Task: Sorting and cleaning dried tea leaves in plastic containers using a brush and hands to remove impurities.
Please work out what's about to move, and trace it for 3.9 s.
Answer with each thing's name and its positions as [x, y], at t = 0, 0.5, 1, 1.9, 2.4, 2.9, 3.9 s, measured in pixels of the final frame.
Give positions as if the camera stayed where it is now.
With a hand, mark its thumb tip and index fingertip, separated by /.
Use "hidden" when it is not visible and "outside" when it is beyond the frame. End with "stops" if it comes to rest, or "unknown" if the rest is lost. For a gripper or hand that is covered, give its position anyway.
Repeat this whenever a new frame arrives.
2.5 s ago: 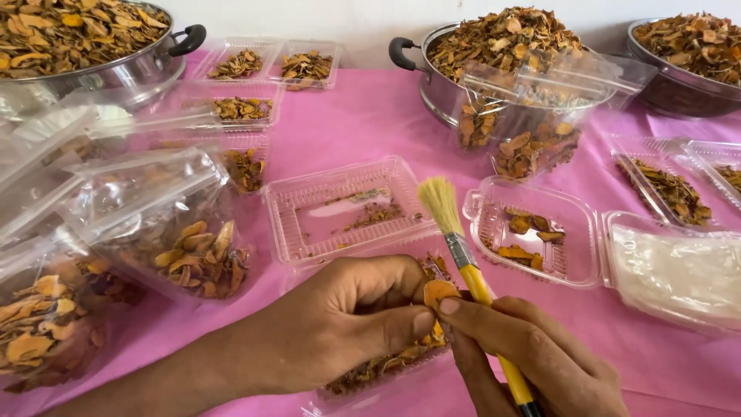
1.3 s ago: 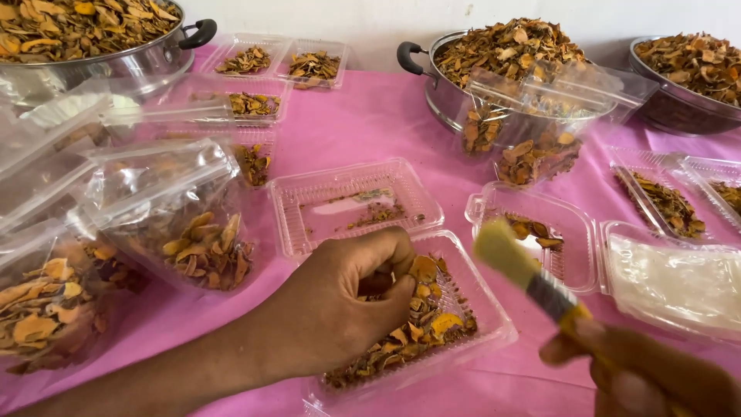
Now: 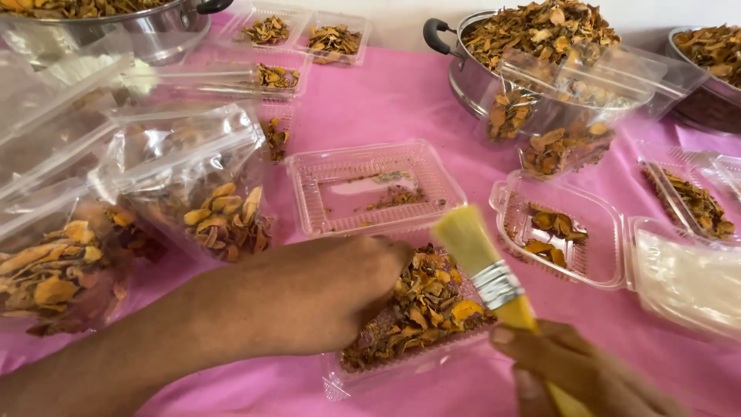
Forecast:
yellow-handled paintbrush: [518, 319] [504, 354] [509, 353] [515, 360] [563, 351] [513, 346] [489, 346]
left hand: [343, 304]/[368, 305] [379, 285]/[399, 287] [436, 298]/[414, 288] [426, 276]/[454, 263] [437, 260]/[460, 250] [429, 246]/[458, 230] [440, 247]/[459, 240]
right hand: [527, 366]/[500, 328] [531, 383]/[524, 336] outside/[514, 360] [555, 367]/[521, 352] outside/[542, 359] [537, 398]/[514, 353] [564, 370]/[537, 382]

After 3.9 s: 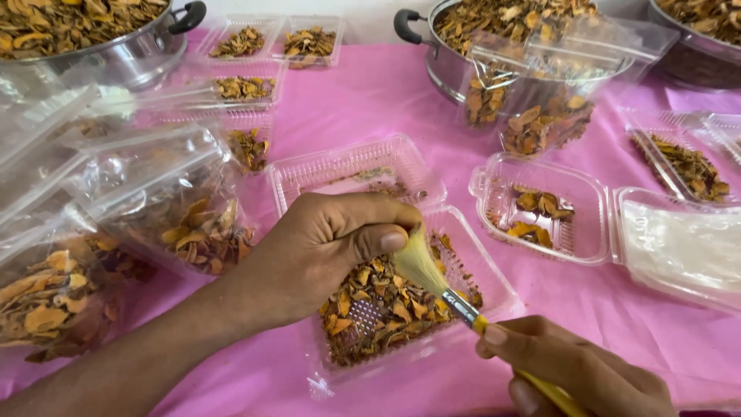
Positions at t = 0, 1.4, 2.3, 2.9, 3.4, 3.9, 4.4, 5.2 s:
yellow-handled paintbrush: [486, 329] [527, 318] [500, 310] [488, 283] [630, 195] [480, 245] [480, 248] [465, 268]
clear rectangular clamshell container of dried slices: [373, 233] [373, 233] [373, 233] [373, 233] [373, 233] [373, 233] [373, 233] [371, 248]
small tan dried slice: [413, 228] [393, 224] [393, 223] [435, 286] hidden hidden hidden hidden
left hand: [408, 238]/[430, 228] [394, 229]/[389, 234] [390, 230]/[394, 237] [422, 287]/[444, 288] [410, 270]/[404, 280] [416, 272]/[418, 271] [415, 282]/[427, 277] [413, 280]/[409, 291]
right hand: [561, 346]/[536, 361] [566, 361]/[520, 352] [522, 380]/[483, 339] [462, 280]/[453, 286] [605, 185]/[585, 177] [443, 300]/[445, 290] [449, 291]/[459, 303] [453, 320]/[453, 326]

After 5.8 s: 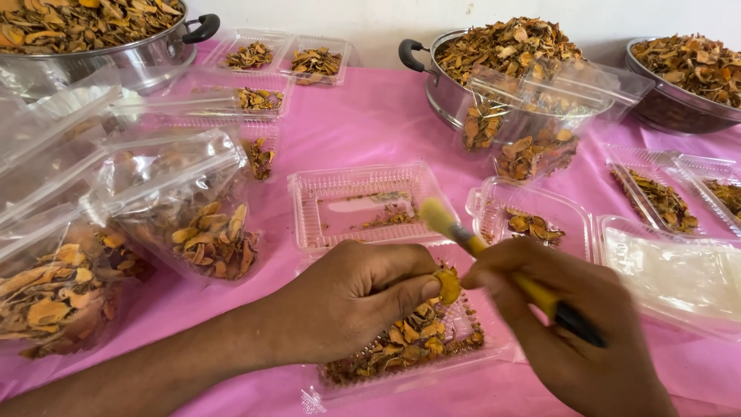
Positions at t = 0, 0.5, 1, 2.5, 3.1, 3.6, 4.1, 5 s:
yellow-handled paintbrush: [512, 275] [577, 351] [493, 332] [555, 281] [500, 293] [530, 298] [567, 263] [635, 198]
yellow oval dried slice: [447, 286] [429, 257] [415, 234] [421, 273] [457, 293] [432, 291] [419, 250] hidden
left hand: [438, 285]/[420, 306] [421, 255]/[413, 282] [408, 240]/[428, 256] [413, 277]/[412, 290] [429, 286]/[421, 300] [433, 288]/[407, 307] [418, 252]/[408, 277] [350, 300]/[349, 253]
right hand: [491, 274]/[483, 284] [577, 346]/[544, 392] [520, 355]/[490, 353] [550, 303]/[519, 308] [454, 292]/[470, 283] [519, 323]/[512, 297] unknown

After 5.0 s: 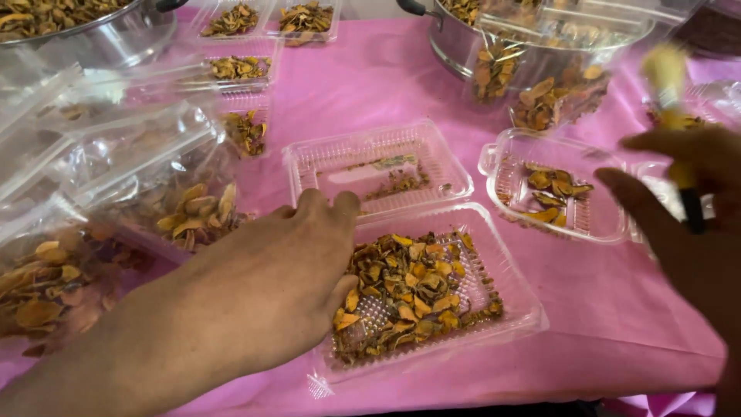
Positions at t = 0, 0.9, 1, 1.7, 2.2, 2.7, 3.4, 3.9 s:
yellow-handled paintbrush: [678, 139] [523, 260] [522, 260] [532, 236] [565, 307] [563, 298] [604, 263] [622, 274]
orange dried slice with dark edge: hidden [455, 263] [470, 265] [448, 250] [419, 212] [257, 220] hidden hidden
left hand: [347, 280]/[344, 229] [451, 260]/[453, 244] [467, 262]/[470, 254] [435, 258]/[388, 272] [407, 212]/[389, 233] [404, 269]/[402, 282] [254, 258]/[272, 252] [315, 229]/[331, 215]
right hand: [632, 163]/[631, 153] [470, 294]/[483, 256] [467, 293]/[479, 260] [494, 230]/[487, 219] [586, 295]/[519, 280] [587, 334]/[543, 282] [635, 265]/[570, 242] [671, 294]/[602, 250]

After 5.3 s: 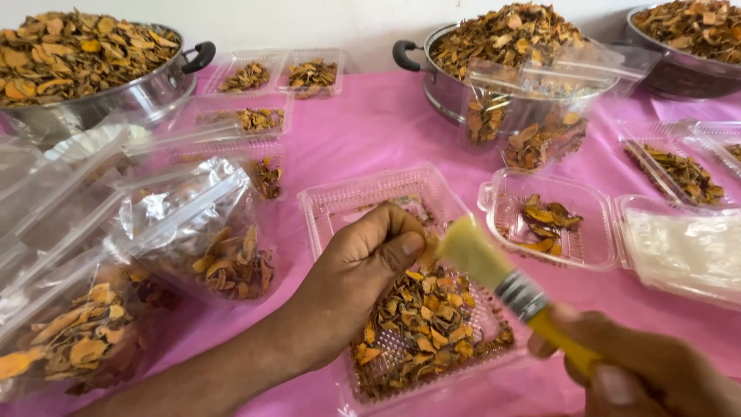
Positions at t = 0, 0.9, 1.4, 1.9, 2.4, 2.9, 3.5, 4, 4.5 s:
yellow-handled paintbrush: [558, 332] [530, 289] [542, 304] [542, 351] [552, 289] [694, 186] [570, 319] [518, 351] [582, 304]
orange dried slice with dark edge: [430, 250] [473, 281] [471, 293] [434, 251] [471, 280] [613, 195] [586, 229] stops
small brown dried slice: hidden hidden hidden hidden hidden hidden hidden [438, 259] [450, 276]
left hand: [420, 238]/[421, 252] [454, 281]/[469, 282] [455, 288]/[457, 293] [428, 252]/[417, 275] [453, 286]/[445, 303] [409, 300]/[393, 309] [430, 319]/[412, 336] [441, 270]/[435, 293] [445, 278]/[444, 297]
right hand: [516, 381]/[493, 345] [476, 292]/[488, 266] [485, 307]/[503, 294] [572, 376]/[531, 329] [527, 290]/[512, 266] [636, 191]/[636, 184] [550, 323]/[527, 306] [549, 362]/[505, 379] [524, 314]/[527, 307]

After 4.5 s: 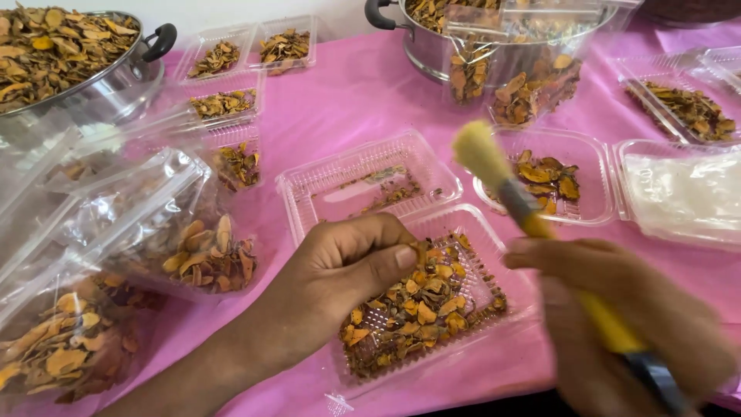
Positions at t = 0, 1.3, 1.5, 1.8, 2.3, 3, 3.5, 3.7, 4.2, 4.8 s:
yellow-handled paintbrush: [565, 266] [542, 300] [515, 236] [639, 223] [587, 211] [516, 288] [505, 283] [500, 288] [474, 283] [544, 253]
small brown dried slice: [418, 251] [409, 237] [424, 246] hidden hidden hidden hidden hidden hidden hidden
pale brown dried slice: hidden hidden hidden hidden hidden hidden hidden hidden [432, 296] [422, 255]
left hand: [412, 255]/[415, 275] [412, 252]/[410, 270] [414, 262]/[427, 270] [411, 277]/[414, 276] [426, 321]/[408, 336] [388, 342]/[407, 349] [385, 343]/[409, 336] [386, 341]/[402, 344] [426, 310]/[436, 310] [417, 273]/[392, 297]
right hand: [504, 283]/[508, 276] [554, 276]/[522, 269] [506, 250]/[478, 233] [604, 262]/[591, 261] [585, 284]/[555, 242] [505, 296]/[474, 292] [493, 296]/[465, 290] [489, 301]/[464, 290] [443, 309]/[434, 273] [551, 243]/[529, 246]

